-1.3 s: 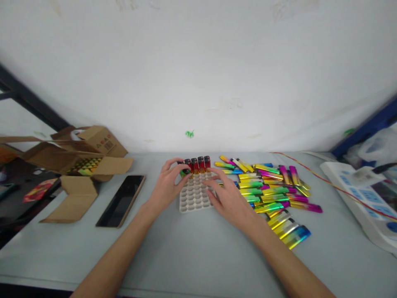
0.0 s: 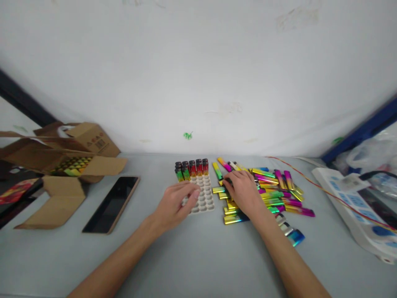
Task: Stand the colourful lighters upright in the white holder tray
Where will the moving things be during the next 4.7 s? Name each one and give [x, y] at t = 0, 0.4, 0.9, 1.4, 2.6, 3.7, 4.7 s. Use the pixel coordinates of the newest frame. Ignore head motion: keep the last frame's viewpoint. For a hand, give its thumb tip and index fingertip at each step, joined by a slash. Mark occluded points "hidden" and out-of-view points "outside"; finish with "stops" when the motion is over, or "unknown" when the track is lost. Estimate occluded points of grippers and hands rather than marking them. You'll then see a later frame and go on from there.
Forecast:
green and gold lighter: [218, 171] [217, 169] [221, 167] [203, 185] [181, 179] [185, 177] [187, 174]
left hand: [199, 193]/[201, 198] [200, 193]/[200, 201] [196, 189]/[197, 194] [206, 194]/[206, 185] [183, 168]/[184, 185] [191, 178]/[191, 173] [195, 173]/[194, 169]
right hand: [224, 180]/[224, 181] [214, 181]/[212, 174] [225, 172]/[221, 168] [210, 183]/[213, 180] [211, 188]/[206, 188] [201, 200]/[193, 193] [201, 199]/[194, 193]

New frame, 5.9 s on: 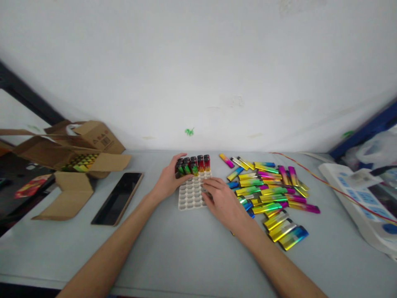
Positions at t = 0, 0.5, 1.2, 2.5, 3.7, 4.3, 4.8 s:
green and gold lighter: hidden hidden [252, 177] [188, 173] [194, 167] [195, 167] [199, 167]
left hand: [193, 175]/[186, 155] [184, 165]/[184, 159] [254, 186]/[250, 182] [188, 161]/[190, 180] [198, 160]/[197, 158] [203, 169]/[204, 165] [204, 167]/[208, 163]
right hand: [203, 193]/[198, 188] [203, 190]/[199, 188] [193, 200]/[193, 181] [220, 174]/[219, 177] [205, 192]/[203, 181] [196, 209]/[199, 191] [196, 208]/[199, 190]

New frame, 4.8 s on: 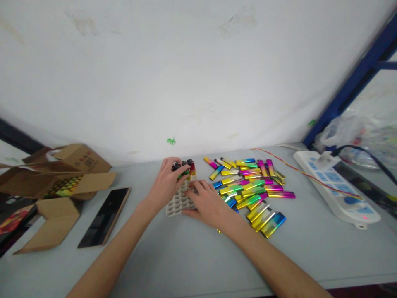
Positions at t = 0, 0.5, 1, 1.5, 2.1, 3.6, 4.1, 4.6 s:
green and gold lighter: hidden hidden [236, 179] [186, 167] [176, 180] [186, 171] [189, 171] [190, 171]
left hand: [187, 173]/[191, 168] [216, 180]/[219, 178] [238, 185]/[236, 183] [189, 159]/[194, 170] [179, 171]/[179, 186] [195, 170]/[194, 166] [194, 173]/[196, 166] [217, 166]/[219, 167]
right hand: [183, 213]/[185, 196] [183, 212]/[183, 190] [187, 206]/[184, 190] [183, 213]/[184, 194] [189, 200]/[189, 192] [182, 211]/[185, 200] [182, 212]/[185, 199] [186, 203]/[192, 197]

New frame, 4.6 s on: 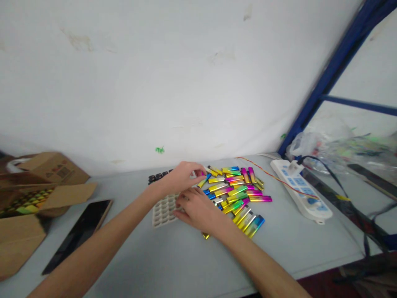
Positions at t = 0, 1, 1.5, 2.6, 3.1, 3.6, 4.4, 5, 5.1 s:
green and gold lighter: hidden [239, 184] [203, 184] [154, 198] [155, 194] [145, 188] [145, 193] [151, 193] [152, 193]
left hand: [205, 175]/[207, 175] [242, 191]/[240, 185] [207, 191]/[207, 187] [160, 185]/[159, 204] [165, 190]/[157, 207] [153, 183]/[150, 200] [151, 184]/[152, 186] [156, 194]/[157, 193] [156, 193]/[156, 193]
right hand: [174, 212]/[180, 206] [258, 152]/[263, 171] [248, 157]/[257, 180] [185, 204]/[176, 201] [177, 213]/[170, 206] [178, 210]/[174, 208] [176, 222]/[172, 206] [178, 220]/[177, 204] [178, 220]/[176, 205]

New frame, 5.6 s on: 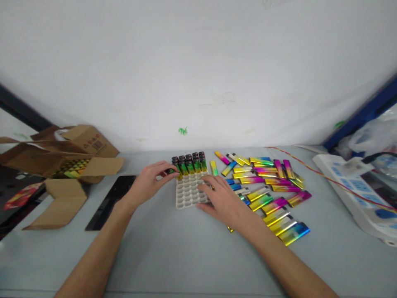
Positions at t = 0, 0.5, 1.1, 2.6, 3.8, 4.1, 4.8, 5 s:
green and gold lighter: hidden hidden hidden [235, 195] [178, 158] [178, 172] [177, 168] [173, 161]
left hand: [178, 174]/[178, 174] [181, 175]/[180, 175] [177, 171]/[176, 168] [235, 201]/[233, 195] [184, 156]/[186, 167] [184, 166]/[178, 183] [186, 165]/[183, 174] [181, 160]/[177, 159]
right hand: [199, 205]/[198, 189] [199, 205]/[198, 189] [199, 205]/[198, 190] [163, 256]/[166, 224] [209, 181]/[209, 184] [210, 181]/[209, 184] [207, 184]/[206, 188] [207, 184]/[206, 188]

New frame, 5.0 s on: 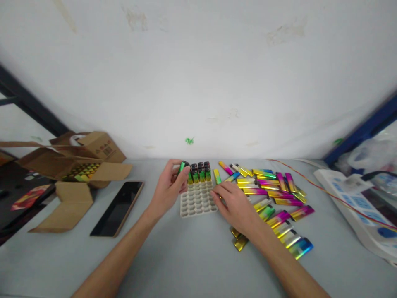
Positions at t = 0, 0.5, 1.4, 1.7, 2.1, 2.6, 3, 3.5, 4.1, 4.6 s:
green and gold lighter: [182, 170] [181, 173] [186, 179] [188, 177] [190, 178] [190, 178] [190, 178] hidden hidden hidden
green and gold lighter: [217, 176] [217, 176] [217, 176] [217, 176] [217, 176] [217, 176] [214, 175] [215, 173] [202, 184] [195, 181]
left hand: [190, 169]/[185, 168] [185, 166]/[190, 167] [192, 179]/[191, 175] [190, 178]/[192, 172] [191, 178]/[190, 164] [195, 185]/[186, 160] [193, 184]/[185, 158] [193, 175]/[193, 175] [205, 189]/[203, 186] [205, 179]/[199, 191]
right hand: [212, 194]/[211, 197] [208, 198]/[206, 201] [211, 195]/[209, 197] [209, 196]/[210, 200] [235, 174]/[241, 192] [254, 176]/[246, 171] [215, 178]/[217, 174] [221, 181]/[218, 175] [229, 178]/[232, 189] [225, 187]/[215, 183]

